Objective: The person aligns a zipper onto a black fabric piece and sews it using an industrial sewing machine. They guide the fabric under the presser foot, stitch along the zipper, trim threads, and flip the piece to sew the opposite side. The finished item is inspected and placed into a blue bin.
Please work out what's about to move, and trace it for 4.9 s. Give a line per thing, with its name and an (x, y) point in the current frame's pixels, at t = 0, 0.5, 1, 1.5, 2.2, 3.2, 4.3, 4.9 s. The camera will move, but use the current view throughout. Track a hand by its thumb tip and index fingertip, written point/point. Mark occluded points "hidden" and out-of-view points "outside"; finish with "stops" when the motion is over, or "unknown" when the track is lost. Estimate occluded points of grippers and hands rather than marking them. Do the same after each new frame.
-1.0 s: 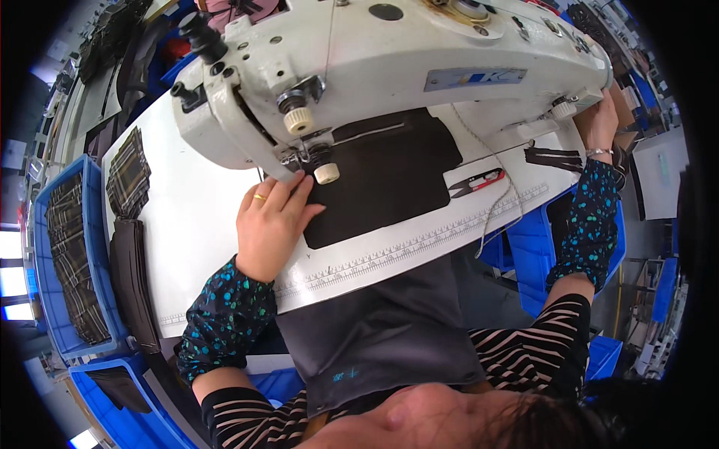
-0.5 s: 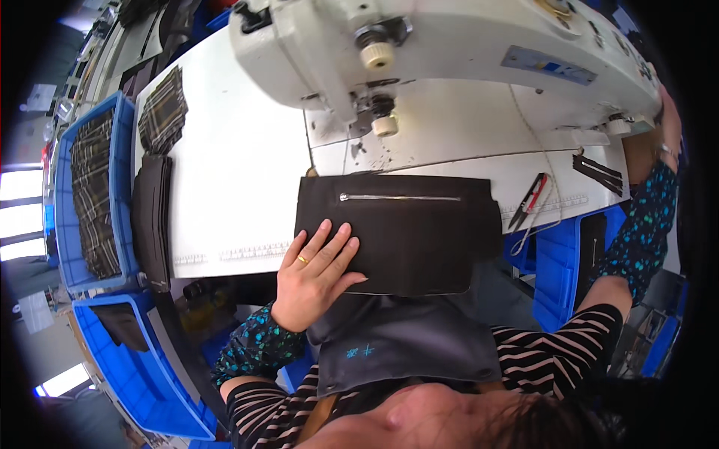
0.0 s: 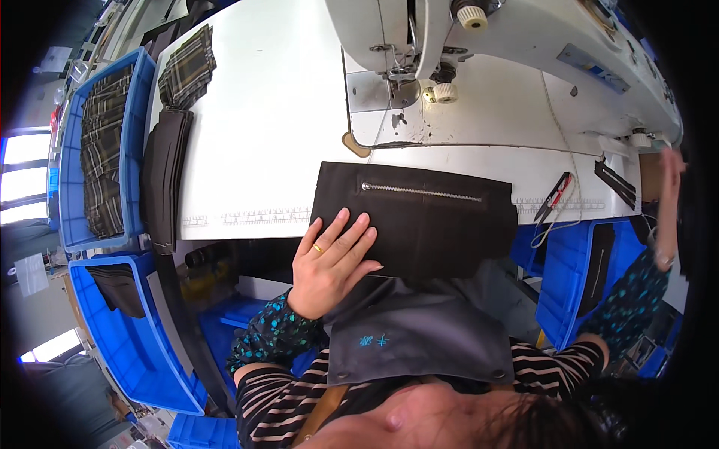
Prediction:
black fabric panel with zipper: (413, 222) (411, 220) (412, 219) (409, 220) (428, 209) (406, 265) (390, 261) (388, 267)
red and black thread snips: (553, 199) (540, 142) (384, 156) (389, 150) (517, 110) (517, 110) (517, 110) (440, 256)
left hand: (370, 266)/(366, 234) (384, 199)/(354, 158) (393, 195)/(357, 184) (390, 195)/(355, 188) (375, 193)/(342, 193) (398, 260)/(414, 262) (382, 269)/(401, 266) (367, 272)/(392, 271)
right hand: (639, 158)/(634, 148) (547, 156)/(543, 140) (398, 163)/(412, 149) (398, 158)/(412, 145) (500, 153)/(521, 139) (445, 263)/(446, 260) (500, 149)/(493, 136) (435, 247)/(456, 239)

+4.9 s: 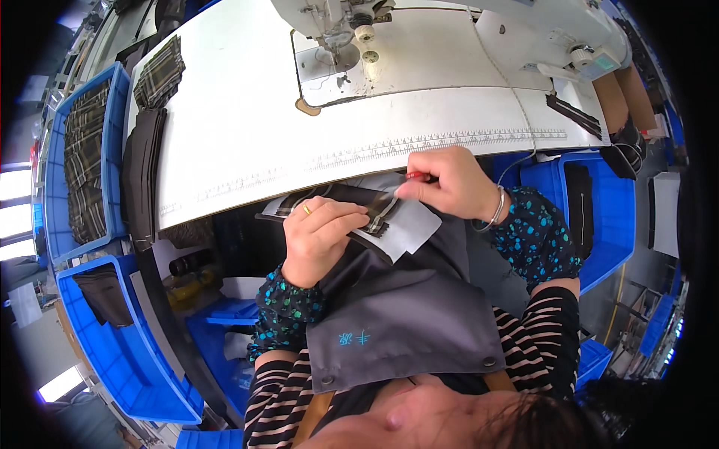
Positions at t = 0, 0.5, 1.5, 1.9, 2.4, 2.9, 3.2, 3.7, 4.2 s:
black fabric panel with zipper: (357, 216) (353, 219) (377, 218) (379, 212) (378, 216) (377, 213) (375, 216) (375, 216) (398, 186)
red and black thread snips: (404, 189) (389, 209) (463, 129) (484, 105) (493, 98) stops
left hand: (338, 225)/(361, 216) (333, 223)/(352, 219) (368, 211)/(372, 188) (358, 198)/(370, 183) (366, 199)/(378, 184) (377, 207)/(381, 186) (377, 206)/(381, 189) (376, 205)/(380, 194) (359, 225)/(357, 206)
right hand: (400, 187)/(421, 181) (387, 222)/(411, 206) (386, 192)/(374, 197) (487, 115)/(489, 99) (398, 192)/(413, 172) (394, 186)/(415, 172) (394, 188)/(418, 172) (396, 191)/(404, 174) (428, 147)/(444, 148)

